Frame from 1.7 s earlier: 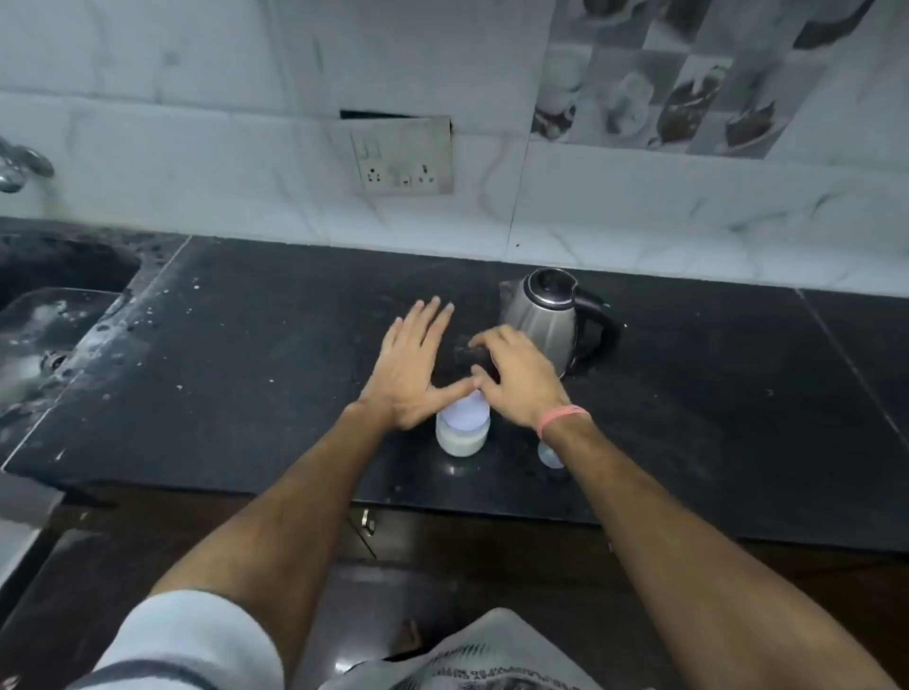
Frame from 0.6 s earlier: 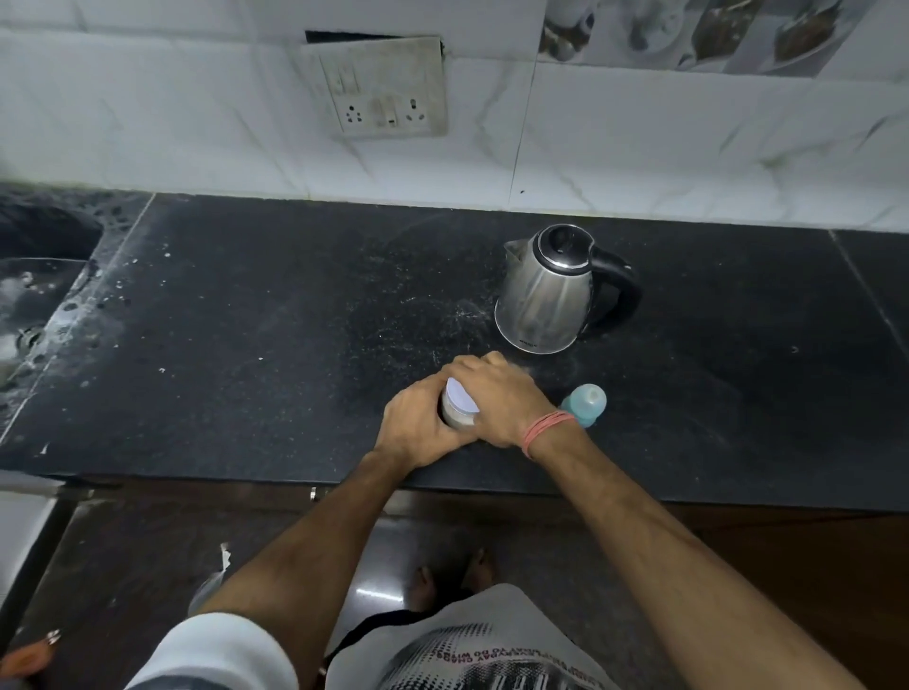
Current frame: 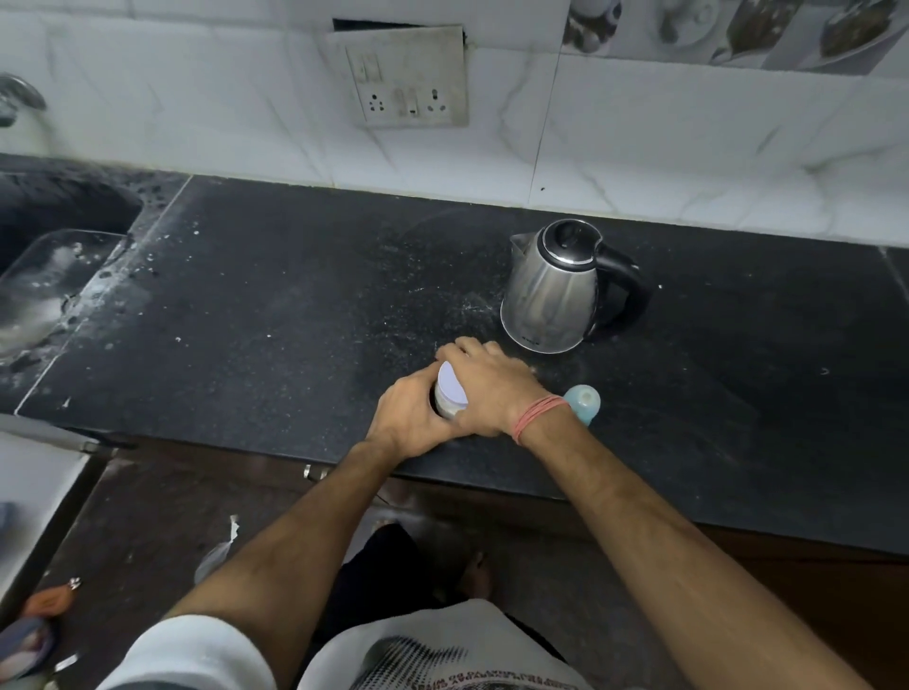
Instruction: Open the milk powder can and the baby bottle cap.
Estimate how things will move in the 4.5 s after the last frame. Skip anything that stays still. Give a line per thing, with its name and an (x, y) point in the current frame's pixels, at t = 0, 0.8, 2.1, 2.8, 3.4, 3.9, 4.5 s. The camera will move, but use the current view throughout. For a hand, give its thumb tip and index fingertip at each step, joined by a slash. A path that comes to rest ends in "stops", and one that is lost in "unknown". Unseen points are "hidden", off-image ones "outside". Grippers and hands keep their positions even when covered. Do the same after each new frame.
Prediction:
lavender jar lid: (453, 383) (463, 361) (505, 440) (490, 435) stops
left hand: (483, 419)/(462, 374) (483, 424)/(462, 373) (495, 446)/(422, 342) (592, 428)/(570, 384) (583, 421)/(583, 393) stops
right hand: (446, 421)/(443, 360) (452, 393)/(457, 338) (490, 460)/(522, 445) (561, 415)/(592, 377) (562, 404)/(590, 382) (569, 410)/(586, 379) (568, 410)/(585, 374)

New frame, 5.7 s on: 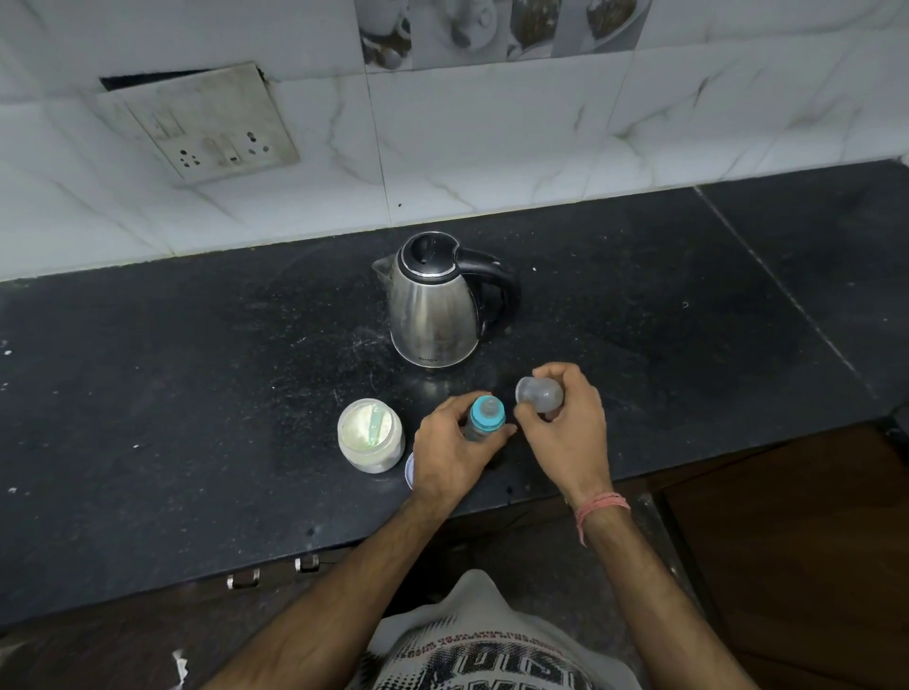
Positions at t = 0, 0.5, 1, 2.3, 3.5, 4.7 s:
clear bottle cap: (538, 394) (557, 415) (548, 425) (558, 418) stops
blue bottle ring with nipple: (487, 413) (490, 412) (489, 412) (490, 415) (488, 413) (532, 452)
left hand: (513, 423)/(489, 394) (516, 427)/(491, 394) (517, 428)/(490, 393) (502, 432)/(486, 409) (503, 436)/(487, 412) (507, 443)/(486, 403)
right hand: (520, 409)/(536, 379) (547, 432)/(551, 392) (550, 446)/(540, 399) (489, 437)/(468, 396) (480, 435)/(472, 400) (526, 467)/(523, 436)

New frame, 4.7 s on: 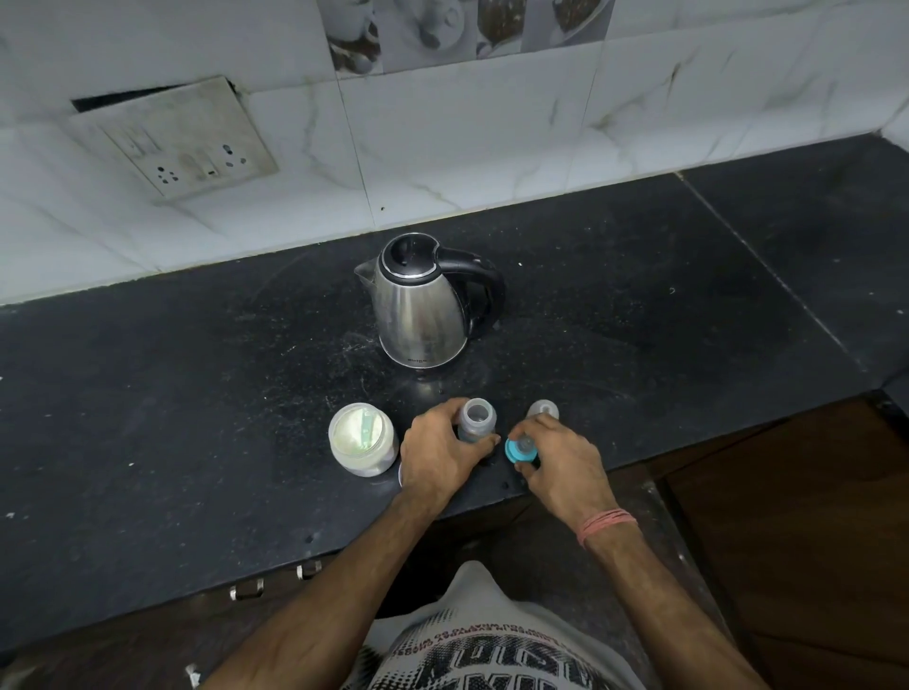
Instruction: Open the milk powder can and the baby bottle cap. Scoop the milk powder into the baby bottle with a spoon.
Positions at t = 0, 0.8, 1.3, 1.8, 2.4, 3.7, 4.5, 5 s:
mint green scoop: (366, 430) (366, 430) (366, 430) (366, 429) (369, 422) (378, 422) (474, 379) (499, 393)
left hand: (497, 441)/(473, 402) (509, 444)/(472, 394) (435, 416)/(395, 358) (403, 444)/(353, 403) (411, 442)/(361, 402) (398, 438)/(355, 405) (479, 434)/(445, 379) (498, 442)/(449, 383)
right hand: (517, 463)/(511, 432) (506, 443)/(508, 415) (449, 398)/(445, 377) (363, 413)/(348, 407) (375, 401)/(364, 400) (385, 421)/(380, 417) (507, 389)/(499, 383) (535, 406)/(524, 398)

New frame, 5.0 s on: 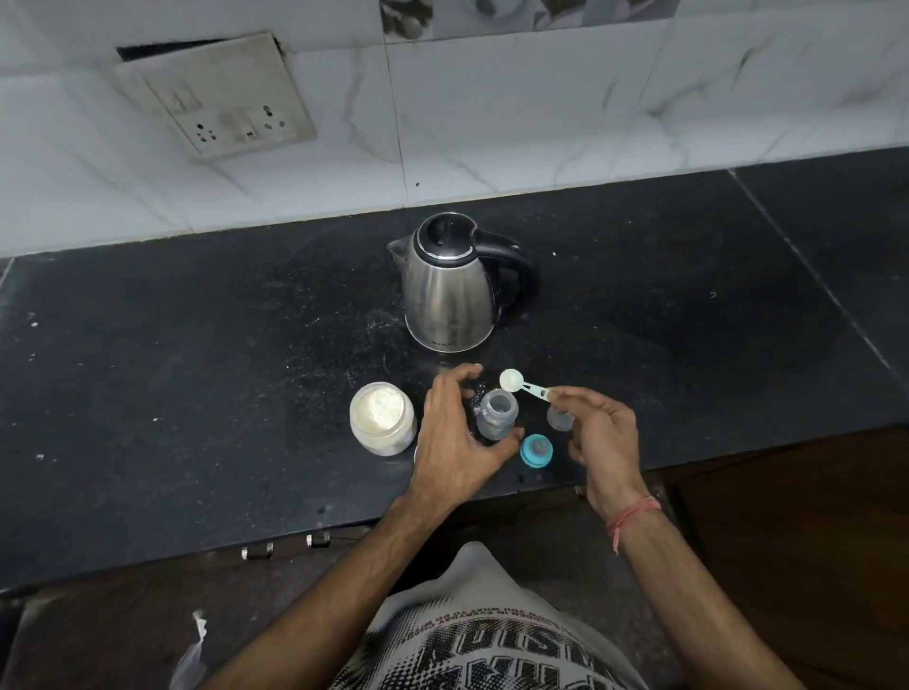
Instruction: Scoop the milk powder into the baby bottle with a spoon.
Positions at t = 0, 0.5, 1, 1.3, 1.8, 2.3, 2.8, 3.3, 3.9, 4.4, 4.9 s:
mint green scoop: (524, 386) (519, 396) (513, 402) (508, 399) (505, 402) (503, 405) (508, 406) (518, 383) (404, 398) (393, 406) (382, 413)
left hand: (520, 435)/(475, 371) (521, 429)/(499, 382) (511, 428)/(495, 387) (511, 427)/(493, 387) (510, 423)/(492, 385) (510, 424)/(494, 387) (511, 427)/(494, 388) (508, 447)/(473, 358) (417, 429)/(348, 406) (409, 432)/(356, 410) (416, 439)/(351, 422)
right hand: (561, 402)/(552, 393) (553, 404)/(545, 398) (535, 408)/(530, 400) (532, 416)/(530, 401) (527, 418)/(528, 405) (524, 421)/(526, 406) (524, 415)/(522, 402) (541, 396)/(536, 384) (428, 400)/(415, 393) (377, 415)/(373, 410) (378, 417)/(373, 374)

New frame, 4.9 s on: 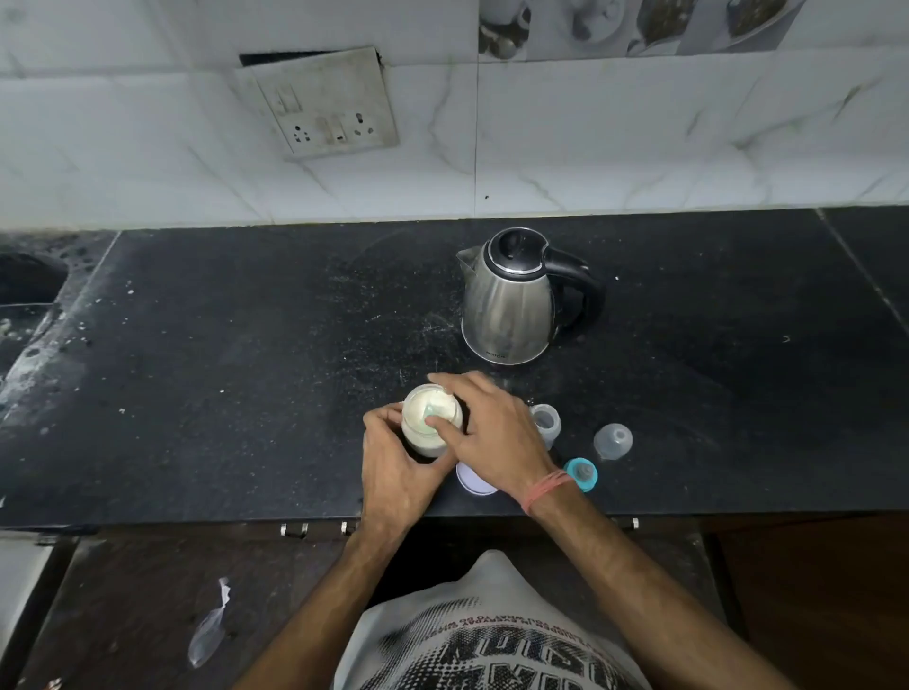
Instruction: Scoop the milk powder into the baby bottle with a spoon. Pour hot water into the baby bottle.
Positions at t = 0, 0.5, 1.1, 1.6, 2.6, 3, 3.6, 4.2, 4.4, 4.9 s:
clear baby bottle: (545, 425) (545, 425) (540, 419) (527, 409) (530, 368) (521, 366) (534, 376) (539, 392) stops
steel electric kettle: (508, 299) (508, 299) (511, 299) (514, 302) (649, 345) (640, 360) (651, 366) stops
left hand: (464, 445)/(404, 420) (504, 480)/(472, 491) (563, 433)/(540, 401) (549, 425)/(530, 394) (559, 380)/(533, 347) (550, 380)/(528, 345) (563, 390)/(541, 352) (568, 403)/(549, 366) stops
right hand: (431, 419)/(431, 377) (536, 389)/(540, 364) (566, 270)/(577, 261) (551, 256)/(575, 291) (687, 232)/(722, 287) (644, 258)/(704, 300) (629, 275)/(704, 302) (617, 286)/(699, 300) (612, 289)/(693, 302) (608, 292)/(688, 304)

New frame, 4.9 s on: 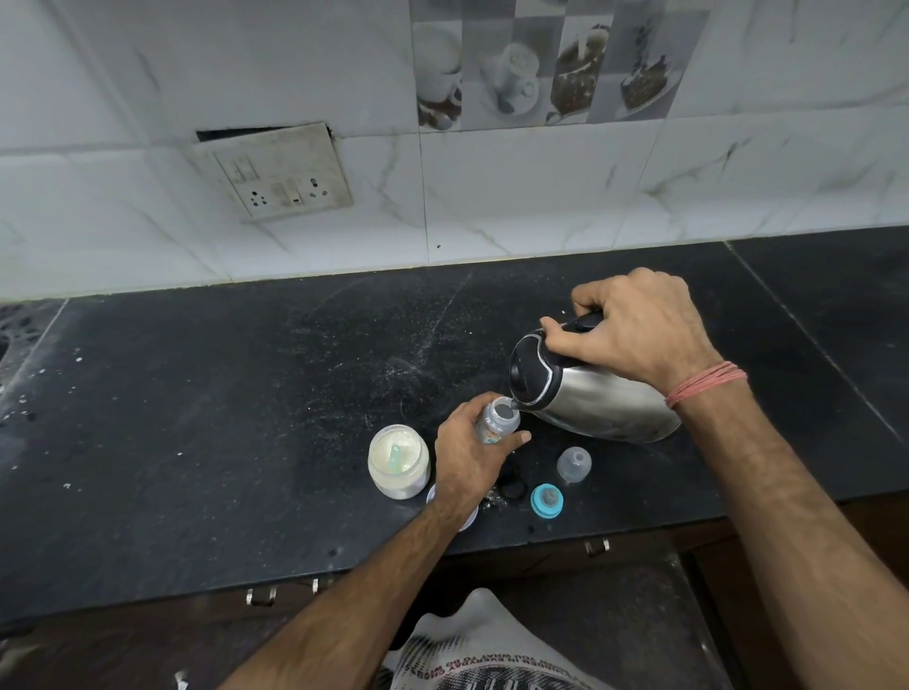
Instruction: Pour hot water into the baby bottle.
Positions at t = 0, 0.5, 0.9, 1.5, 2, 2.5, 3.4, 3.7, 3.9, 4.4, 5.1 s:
right hand: (545, 323)/(613, 328) (544, 328)/(608, 332) (541, 331)/(603, 333) (535, 332)/(600, 332) (536, 329)/(601, 328) (535, 330)/(600, 329) (533, 331)/(598, 331) (533, 331)/(598, 331) (533, 329)/(598, 329) (531, 331)/(596, 331) (526, 331)/(590, 333)

